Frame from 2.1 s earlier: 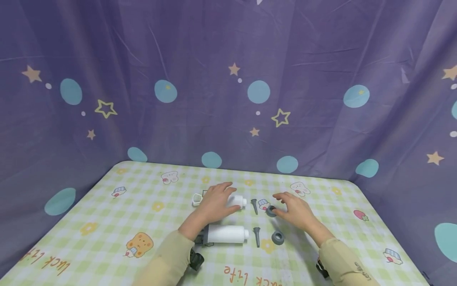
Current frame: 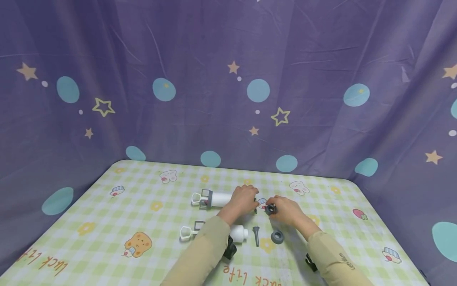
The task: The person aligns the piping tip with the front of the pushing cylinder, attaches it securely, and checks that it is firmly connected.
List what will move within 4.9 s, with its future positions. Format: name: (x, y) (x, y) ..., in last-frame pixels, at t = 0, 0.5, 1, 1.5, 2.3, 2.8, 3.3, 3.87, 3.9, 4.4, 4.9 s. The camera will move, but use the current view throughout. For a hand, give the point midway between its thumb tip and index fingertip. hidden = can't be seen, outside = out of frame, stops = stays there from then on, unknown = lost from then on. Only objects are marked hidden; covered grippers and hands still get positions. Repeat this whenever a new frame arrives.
long gray piping tip: (255, 207) (255, 207) (254, 206) (255, 205) (256, 200) (255, 196) (257, 193) stops
gray coupling ring: (271, 209) (270, 209) (270, 209) (267, 206) (265, 202) (265, 202) (263, 201) (262, 198) (262, 198) (261, 196) (263, 194)
left hand: (253, 198) (250, 201) (247, 201) (248, 199) (249, 193) (247, 191) (248, 189) (250, 189) (250, 189) (252, 191) (253, 193)
right hand: (263, 212) (262, 211) (262, 211) (261, 208) (260, 202) (260, 201) (257, 200) (256, 198) (256, 198) (255, 197) (256, 194)

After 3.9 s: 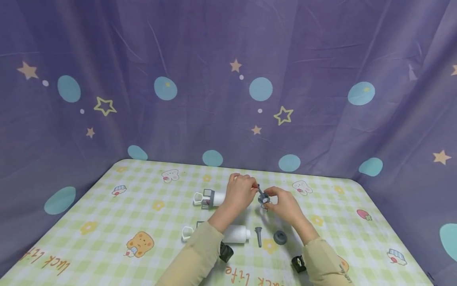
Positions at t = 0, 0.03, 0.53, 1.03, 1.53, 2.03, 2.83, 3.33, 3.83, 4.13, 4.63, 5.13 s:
white piping cylinder with plunger: (222, 199) (222, 199) (222, 199) (222, 199) (222, 199) (222, 199) (222, 199) (225, 199) (224, 199) (224, 196) (226, 191) (229, 188)
gray coupling ring: (264, 199) (264, 199) (264, 196) (265, 194) (265, 192) (264, 193) (263, 194) (263, 195) (262, 195) (262, 193) (261, 191) (259, 190)
left hand: (252, 189) (252, 189) (254, 191) (256, 193) (258, 194) (256, 194) (238, 195) (233, 198) (230, 199) (230, 196) (233, 192) (236, 188)

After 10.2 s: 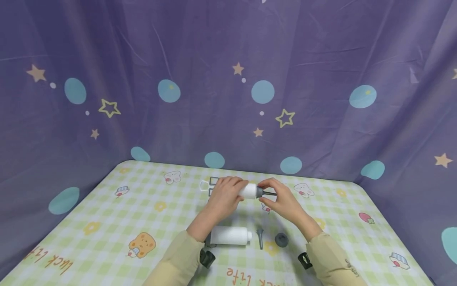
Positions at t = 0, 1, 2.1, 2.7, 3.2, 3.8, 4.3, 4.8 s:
white piping cylinder with plunger: (232, 189) (233, 189) (230, 189) (231, 190) (229, 191) (230, 190) (229, 194) (230, 202)
long gray piping tip: (268, 193) (268, 193) (267, 192) (268, 192) (266, 194) (266, 193) (264, 198) (262, 205)
gray coupling ring: (259, 191) (259, 192) (256, 191) (257, 191) (256, 192) (257, 192) (256, 196) (254, 204)
left hand: (241, 190) (241, 190) (238, 189) (239, 190) (238, 191) (238, 191) (237, 195) (236, 202)
right hand: (253, 193) (253, 189) (251, 191) (252, 191) (251, 193) (250, 192) (248, 197) (247, 205)

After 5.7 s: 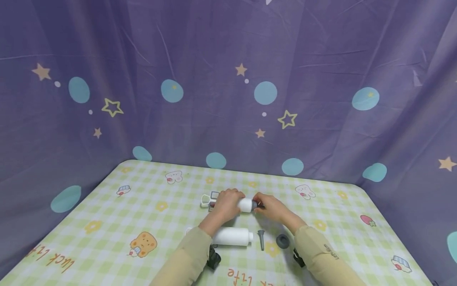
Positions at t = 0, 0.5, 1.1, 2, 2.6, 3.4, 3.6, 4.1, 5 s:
long gray piping tip: (261, 239) (261, 239) (261, 239) (261, 239) (262, 240) (262, 239) (263, 237) (260, 225) (254, 206)
gray coupling ring: (283, 241) (283, 241) (283, 241) (283, 240) (282, 239) (278, 238) (277, 235) (275, 226) (264, 213)
left hand: (237, 203) (237, 203) (250, 213) (258, 231) (257, 233) (256, 232) (256, 229) (254, 218) (245, 205)
right hand: (248, 206) (251, 204) (264, 208) (269, 232) (272, 240) (271, 238) (271, 236) (267, 225) (258, 213)

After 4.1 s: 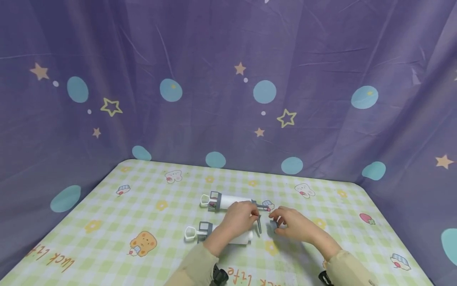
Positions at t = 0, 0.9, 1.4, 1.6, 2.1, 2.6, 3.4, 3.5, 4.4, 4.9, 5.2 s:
long gray piping tip: (259, 224) (254, 205) (251, 200) (251, 199) (252, 199) (253, 201) (256, 203) (256, 203) (257, 205) (257, 207) (255, 210)
gray coupling ring: (274, 225) (263, 212) (260, 206) (260, 206) (260, 205) (258, 205) (259, 205) (259, 204) (259, 205) (258, 207) (257, 211)
left hand: (254, 217) (244, 204) (242, 199) (241, 198) (242, 198) (245, 201) (250, 205) stops
right hand: (267, 224) (258, 212) (254, 207) (254, 206) (254, 206) (253, 206) (252, 206) (252, 206) (251, 206) (250, 207) (250, 211)

